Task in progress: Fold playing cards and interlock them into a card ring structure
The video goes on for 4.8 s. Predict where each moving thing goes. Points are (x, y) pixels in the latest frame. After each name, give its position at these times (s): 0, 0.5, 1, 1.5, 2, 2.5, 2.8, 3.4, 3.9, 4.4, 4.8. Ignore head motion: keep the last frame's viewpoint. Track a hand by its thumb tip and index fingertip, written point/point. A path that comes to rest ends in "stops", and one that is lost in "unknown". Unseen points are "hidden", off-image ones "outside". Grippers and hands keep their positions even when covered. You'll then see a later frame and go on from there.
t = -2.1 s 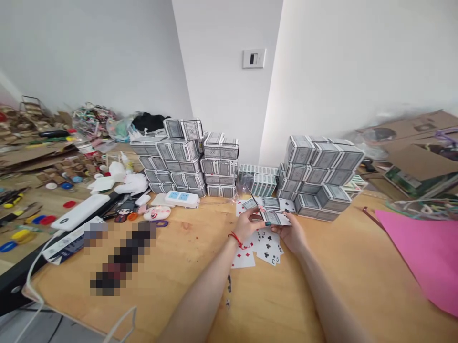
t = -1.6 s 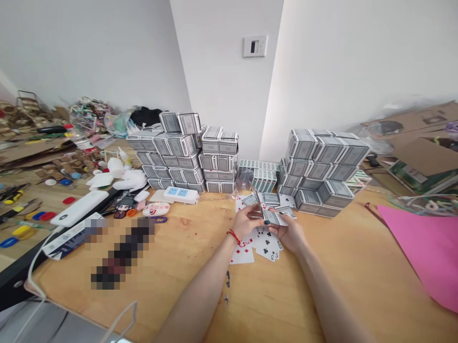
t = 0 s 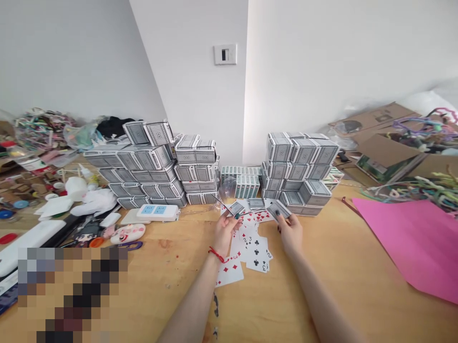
interlocked folded card strip: (233, 213) (236, 214) (239, 215) (238, 215) (237, 214) (238, 214) (237, 215) (240, 217) stops
folded gray-backed playing card: (278, 211) (276, 209) (274, 208) (274, 208) (273, 209) (276, 211) (277, 209) (271, 213) (268, 214) stops
right hand: (277, 214)/(280, 217) (278, 214)/(281, 212) (278, 213)/(280, 213) (278, 211)/(279, 214) (277, 213)/(279, 214) (277, 213)/(278, 211) (277, 214)/(279, 212) (281, 211)/(277, 211) (273, 213)/(273, 210) (275, 214)/(277, 210) (274, 214)/(277, 211)

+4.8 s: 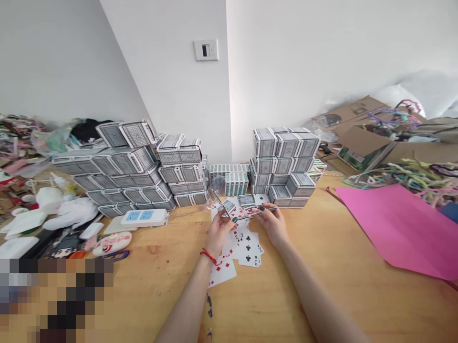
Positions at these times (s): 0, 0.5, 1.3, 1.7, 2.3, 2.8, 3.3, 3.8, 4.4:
left hand: (234, 220)/(229, 210) (234, 219)/(229, 210) (237, 220)/(230, 210) (238, 223)/(230, 211) (240, 226)/(230, 211) (240, 226)/(230, 210) (240, 226)/(230, 210) (236, 222)/(229, 211) (239, 228)/(232, 213)
right hand: (263, 209)/(266, 206) (269, 209)/(269, 207) (263, 212)/(266, 207) (256, 216)/(261, 206) (258, 218)/(262, 208) (257, 218)/(261, 205) (257, 219)/(261, 205) (260, 215)/(261, 205) (260, 217)/(262, 208)

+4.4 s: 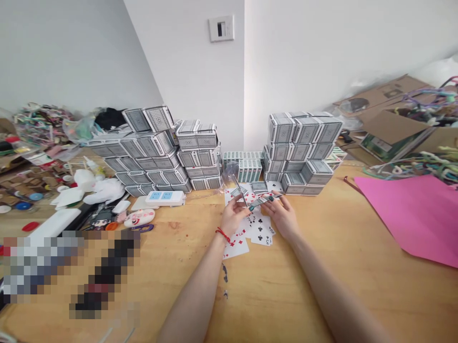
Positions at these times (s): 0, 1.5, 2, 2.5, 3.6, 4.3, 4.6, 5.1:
interlocked folded card strip: (248, 206) (259, 198) (252, 197) (253, 198) (253, 200) (250, 203) (240, 195) (240, 196)
left hand: (252, 209)/(244, 196) (247, 202)/(251, 208) (245, 202)/(244, 199) (249, 204)/(245, 197) (247, 204)/(248, 198) (244, 203)/(247, 199) (235, 198)/(236, 191) (230, 195)/(239, 192)
right hand: (273, 200)/(274, 192) (269, 200)/(271, 200) (270, 202)/(271, 201) (263, 204)/(264, 206) (259, 210)/(261, 206) (257, 210)/(252, 205) (259, 223)/(257, 207) (259, 239)/(256, 210)

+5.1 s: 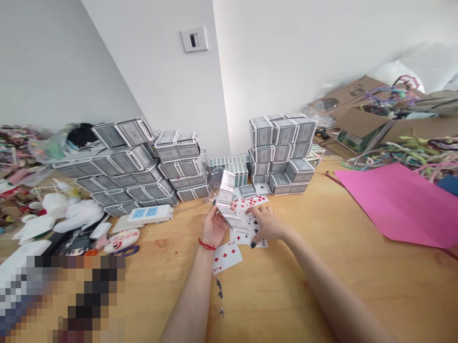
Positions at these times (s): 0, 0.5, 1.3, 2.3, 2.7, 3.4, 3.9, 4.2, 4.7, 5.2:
interlocked folded card strip: (228, 204) (227, 207) (227, 213) stops
clubs playing card: (253, 226) (259, 210) (266, 193) (267, 191) (266, 192) (266, 191) (268, 191) stops
right hand: (253, 245)/(247, 215) (262, 205)/(266, 209) (270, 198)/(269, 196) (273, 196)/(273, 195) stops

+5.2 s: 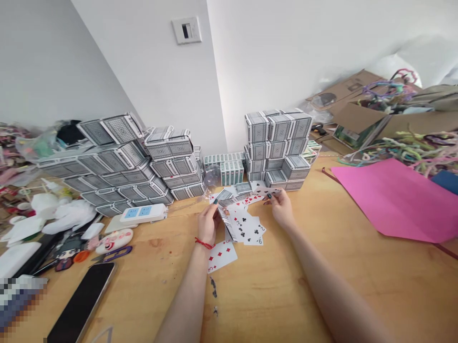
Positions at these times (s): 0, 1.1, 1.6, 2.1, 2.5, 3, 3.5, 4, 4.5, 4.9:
clubs playing card: (263, 192) (258, 194) (256, 194) (255, 194) (255, 195) (255, 196) (253, 197) stops
right hand: (269, 195)/(269, 194) (270, 199)/(267, 194) (270, 198)/(267, 194) (272, 199)/(267, 195) (273, 199)/(266, 196) (272, 200)/(265, 196) (270, 201)/(262, 198) (268, 201)/(260, 199) stops

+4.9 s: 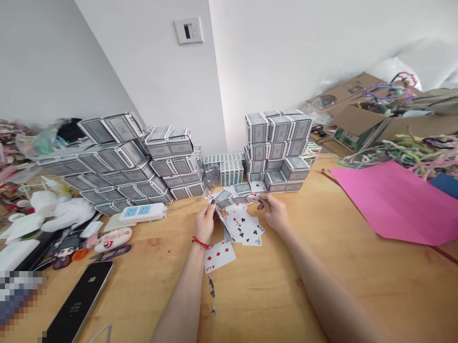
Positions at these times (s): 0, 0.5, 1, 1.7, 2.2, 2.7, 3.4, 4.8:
interlocked folded card strip: (223, 214) (224, 215) (233, 224) (220, 219) stops
clubs playing card: (250, 198) (248, 200) (242, 210) (240, 206) stops
left hand: (216, 205)/(219, 205) (218, 206)/(220, 206) (230, 209)/(234, 210) (214, 203)/(214, 204) (214, 203)/(214, 202) (214, 203)/(214, 202) stops
right hand: (265, 202)/(257, 201) (264, 203)/(256, 203) (254, 208)/(247, 205) (250, 209)/(246, 207) (250, 210)/(243, 208) (251, 209)/(243, 208) (252, 209)/(247, 205) (250, 218)/(237, 207)

